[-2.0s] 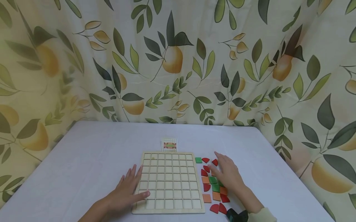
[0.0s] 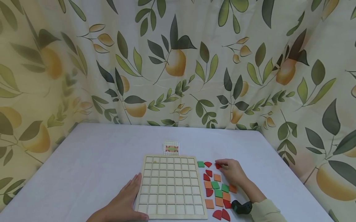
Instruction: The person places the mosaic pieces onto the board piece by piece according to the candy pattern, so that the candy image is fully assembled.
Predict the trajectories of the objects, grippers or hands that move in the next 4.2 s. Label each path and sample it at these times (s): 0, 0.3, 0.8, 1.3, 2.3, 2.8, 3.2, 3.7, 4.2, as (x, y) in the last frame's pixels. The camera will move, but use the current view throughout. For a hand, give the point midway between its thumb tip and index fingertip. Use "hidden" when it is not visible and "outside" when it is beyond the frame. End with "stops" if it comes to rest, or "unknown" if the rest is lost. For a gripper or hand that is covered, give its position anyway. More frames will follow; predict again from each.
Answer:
red quarter-circle tile: (218, 166) (218, 166) (218, 166) (213, 164) (195, 174) stops
right hand: (223, 165) (223, 165) (223, 165) (218, 163) (200, 173) stops

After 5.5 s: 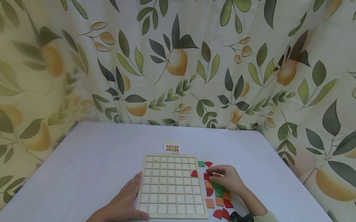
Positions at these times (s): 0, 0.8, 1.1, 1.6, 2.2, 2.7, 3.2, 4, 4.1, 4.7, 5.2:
orange square tile: hidden (217, 177) (217, 177) (217, 177) (217, 175) (213, 174) (207, 176) (199, 180) (199, 180) (196, 180) (196, 180)
right hand: (213, 173) (223, 174) (223, 175) (222, 176) (222, 173) (218, 172) (212, 173) (204, 178) (204, 178) (202, 178) (201, 178)

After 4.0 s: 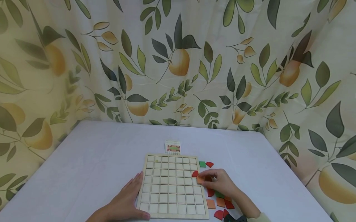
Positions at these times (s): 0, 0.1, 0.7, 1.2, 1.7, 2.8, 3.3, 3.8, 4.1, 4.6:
right hand: (205, 178) (205, 179) (203, 179) (202, 178) (202, 180) (211, 171) (215, 171) stops

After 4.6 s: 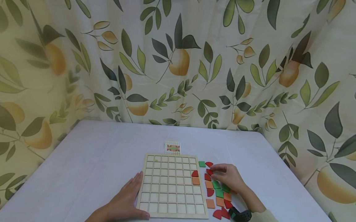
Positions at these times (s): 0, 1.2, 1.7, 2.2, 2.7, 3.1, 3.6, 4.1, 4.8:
red quarter-circle tile: (210, 171) (201, 183) (199, 187) stops
right hand: (216, 171) (208, 182) (205, 186) (204, 187) (203, 188) (203, 188) (207, 177) (210, 165) (214, 163)

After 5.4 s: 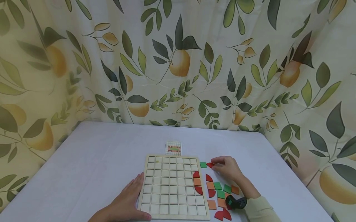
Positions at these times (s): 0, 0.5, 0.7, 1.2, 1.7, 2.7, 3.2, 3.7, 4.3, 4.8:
red quarter-circle tile: (210, 165) (210, 166) (210, 166) (210, 168) (210, 168) (198, 168) (191, 172) (188, 172) stops
right hand: (217, 164) (218, 165) (218, 165) (218, 167) (214, 167) (203, 167) (196, 171) (193, 171) stops

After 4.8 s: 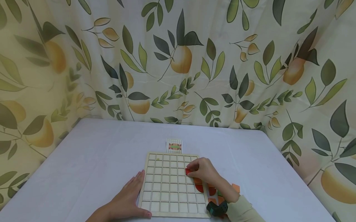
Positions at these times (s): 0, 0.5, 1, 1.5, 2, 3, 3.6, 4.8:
green square tile: (218, 184) (218, 184) (218, 184) (218, 184) (218, 183) (218, 184) (209, 181) (191, 179)
right hand: (193, 170) (193, 169) (205, 169) (215, 172) (222, 179) (224, 182) (214, 180) (198, 178)

